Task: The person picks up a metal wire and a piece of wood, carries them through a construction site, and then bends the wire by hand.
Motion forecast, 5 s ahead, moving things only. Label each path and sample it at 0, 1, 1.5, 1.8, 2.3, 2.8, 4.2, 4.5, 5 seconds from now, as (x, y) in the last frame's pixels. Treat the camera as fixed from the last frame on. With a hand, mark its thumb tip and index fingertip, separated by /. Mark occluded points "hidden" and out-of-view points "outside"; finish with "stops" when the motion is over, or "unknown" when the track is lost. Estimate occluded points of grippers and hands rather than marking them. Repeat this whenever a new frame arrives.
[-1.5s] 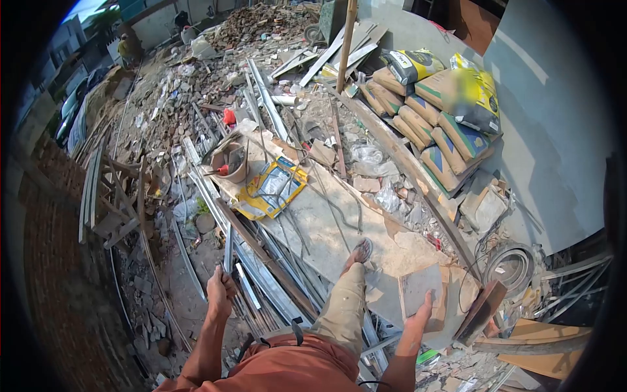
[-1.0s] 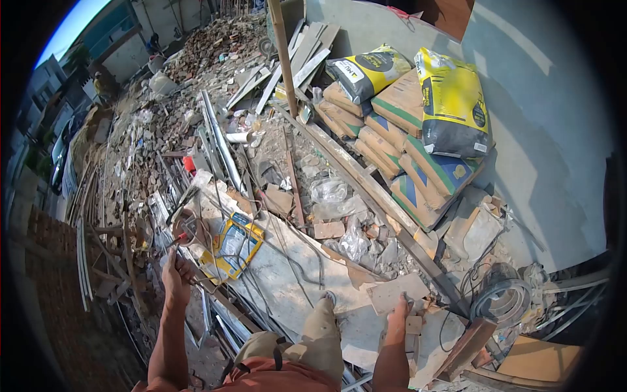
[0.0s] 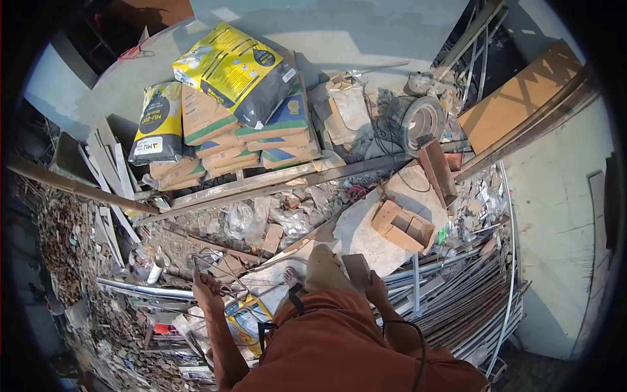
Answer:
flat rectangular wooden board: (357, 271) (441, 250) (454, 210) (441, 140) (419, 107) (417, 94) (455, 75) (459, 83) (461, 81)
thin dark angular bent wire: (217, 274) (325, 156) (383, 140) (422, 126) hidden hidden hidden hidden hidden
left hand: (194, 267)/(202, 282) (308, 132)/(307, 149) (383, 123)/(383, 137) (421, 114)/(426, 128) (424, 102)/(415, 103) (422, 84)/(411, 90) (457, 67)/(450, 70) (461, 75)/(454, 80) (462, 75)/(454, 76)
right hand: (365, 279)/(369, 275) (452, 250)/(448, 252) (470, 211)/(458, 213) (458, 139)/(448, 144) (471, 159)/(468, 162) (469, 215)/(464, 218) (490, 214)/(487, 216) (510, 200)/(508, 202) (514, 104)/(513, 103)

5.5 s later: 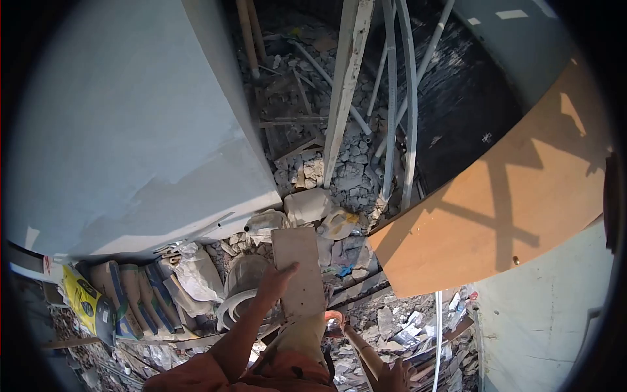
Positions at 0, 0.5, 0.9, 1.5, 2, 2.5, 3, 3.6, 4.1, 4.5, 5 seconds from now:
flat rectangular wooden board: (298, 271) (354, 249) (373, 260) (436, 237) (467, 209) (478, 206) (454, 162) (385, 33) outside outside (357, 8)
thin dark angular bent wire: hidden hidden hidden (415, 206) (452, 182) hidden hidden hidden hidden hidden hidden
left hand: (296, 261)/(295, 262) (355, 239)/(350, 243) (376, 250)/(369, 252) (407, 173)/(427, 193) (441, 160)/(437, 174) outside outside (296, 12)/(308, 18) (300, 14)/(328, 12) (302, 12)/(330, 12) (291, 30)/(312, 27)
right hand: (385, 365)/(396, 363) (393, 335)/(396, 336) (407, 266)/(393, 257) (443, 238)/(435, 221) (471, 214)/(470, 206) (481, 210)/(480, 203) (457, 165)/(455, 160) (392, 34)/(387, 34) outside outside (359, 8)/(359, 9)

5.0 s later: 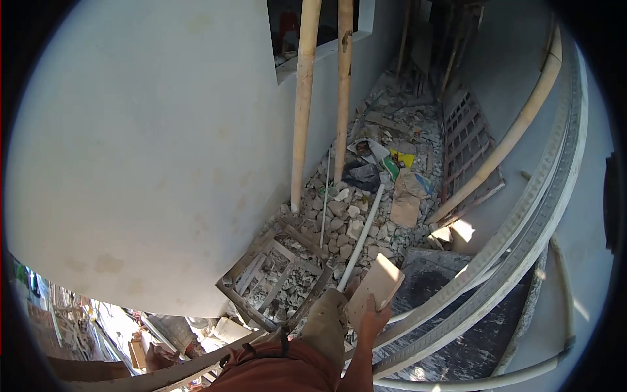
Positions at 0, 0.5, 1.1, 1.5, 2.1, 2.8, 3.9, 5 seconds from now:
flat rectangular wooden board: (373, 291) (374, 273) (397, 234) (401, 248) (414, 243) (428, 221) (456, 159) (466, 132)
left hand: (148, 339)/(162, 348) (178, 331)/(188, 333) (253, 324)/(257, 324) (222, 82)/(218, 67) (221, 73)/(210, 57) (221, 72)/(213, 55) (237, 127)/(222, 128) (340, 85)/(333, 96)
right hand: (372, 296)/(378, 292) (373, 276)/(379, 275) (395, 236)/(395, 236) (400, 245)/(406, 250) (415, 239)/(418, 243) (427, 221)/(431, 223) (457, 158)/(458, 161) (467, 129)/(466, 133)

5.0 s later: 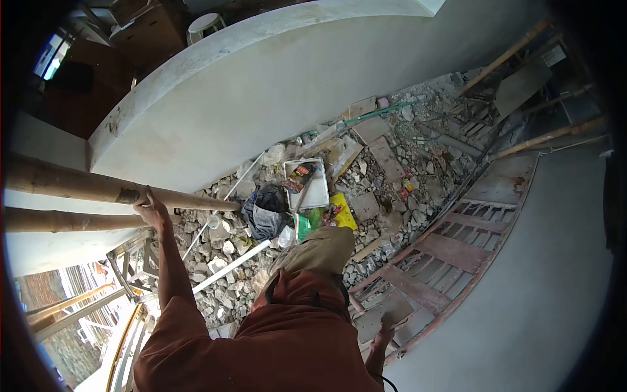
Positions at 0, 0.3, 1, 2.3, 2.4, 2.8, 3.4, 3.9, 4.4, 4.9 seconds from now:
flat rectangular wooden board: (382, 317) (393, 304) (436, 191) hidden hidden hidden (381, 103) (389, 105) (395, 97) (391, 97)
left hand: (149, 184)/(141, 196) (147, 187)/(138, 199) (143, 202)/(133, 215) (283, 23)/(270, 32) (283, 25)/(270, 35) (283, 26)/(270, 37) (284, 26)/(271, 35) (285, 25)/(272, 30) (288, 24)/(273, 28) (286, 29)/(271, 29)
right hand: (386, 318)/(385, 316) (391, 304)/(391, 303) (435, 189)/(438, 189) (389, 105)/(390, 107) (388, 102)/(389, 104) (386, 99)/(387, 100) (382, 94)/(383, 93) (392, 104)/(393, 105) (396, 94)/(397, 96) (398, 103)/(403, 106)

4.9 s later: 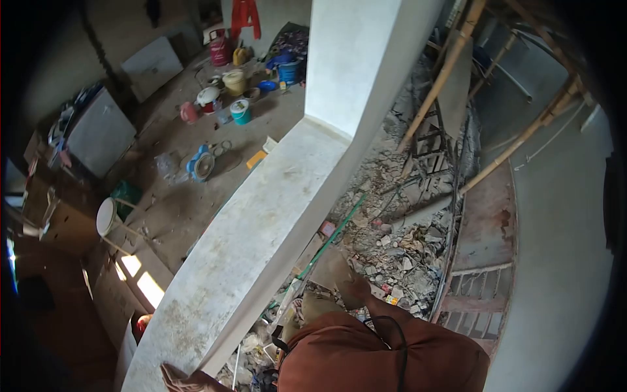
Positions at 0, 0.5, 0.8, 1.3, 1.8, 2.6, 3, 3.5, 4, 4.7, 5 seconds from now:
flat rectangular wooden board: (333, 271) (351, 279) (351, 267) (339, 275) (364, 297) (383, 353) (402, 316) (413, 277) (441, 248) (426, 178) (422, 155)
left hand: (178, 380)/(163, 364) (171, 376)/(158, 362) (169, 371)/(157, 359) (166, 371)/(155, 363) (164, 363)/(154, 359) (171, 362)/(159, 360) (262, 350)/(247, 348) (410, 273)/(403, 274) (439, 230)/(440, 240) (420, 163)/(422, 170) (422, 144)/(417, 150)
right hand: (345, 280)/(352, 273) (352, 280)/(359, 275) (356, 268)/(359, 266) (342, 279)/(346, 275) (366, 302)/(372, 298) (384, 353)/(388, 354) (407, 320)/(410, 325) (426, 283)/(425, 282) (459, 242)/(456, 238) (450, 205)/(449, 202) (439, 246)/(439, 249)

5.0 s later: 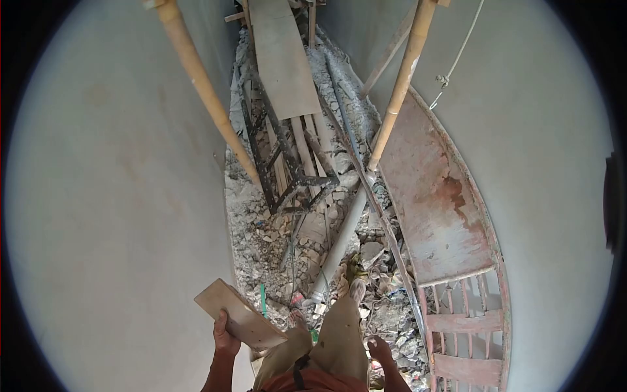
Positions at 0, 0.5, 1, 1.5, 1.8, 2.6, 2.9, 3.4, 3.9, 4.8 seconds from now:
flat rectangular wooden board: (239, 315) (263, 294) (279, 283) (257, 281) (241, 291) (240, 283) (248, 280) (253, 277) (262, 266) (270, 266)
thin dark angular bent wire: hidden (274, 275) (292, 264) (275, 273) (260, 284) (260, 278) (261, 270) (255, 266) hidden hidden
long grey hooked metal wire: hidden hidden (374, 240) (374, 240) (376, 237) (357, 243) (356, 237) (334, 238) (321, 241) (316, 249)
left hand: (220, 310)/(230, 301) (247, 288)/(253, 287) (262, 279)/(268, 276) (249, 280)/(251, 277) (233, 287)/(231, 285) (233, 280)/(230, 277) (241, 277)/(240, 274) (243, 279)/(242, 274) (250, 270)/(253, 255) (255, 273)/(259, 261)
right hand: (368, 340)/(372, 336) (393, 297)/(395, 298) (385, 265)/(387, 264) (379, 246)/(384, 242) (387, 245)/(390, 246) (379, 242)/(378, 243) (383, 226)/(378, 229) (353, 219)/(354, 221) (346, 200)/(340, 202) (328, 224)/(332, 229)

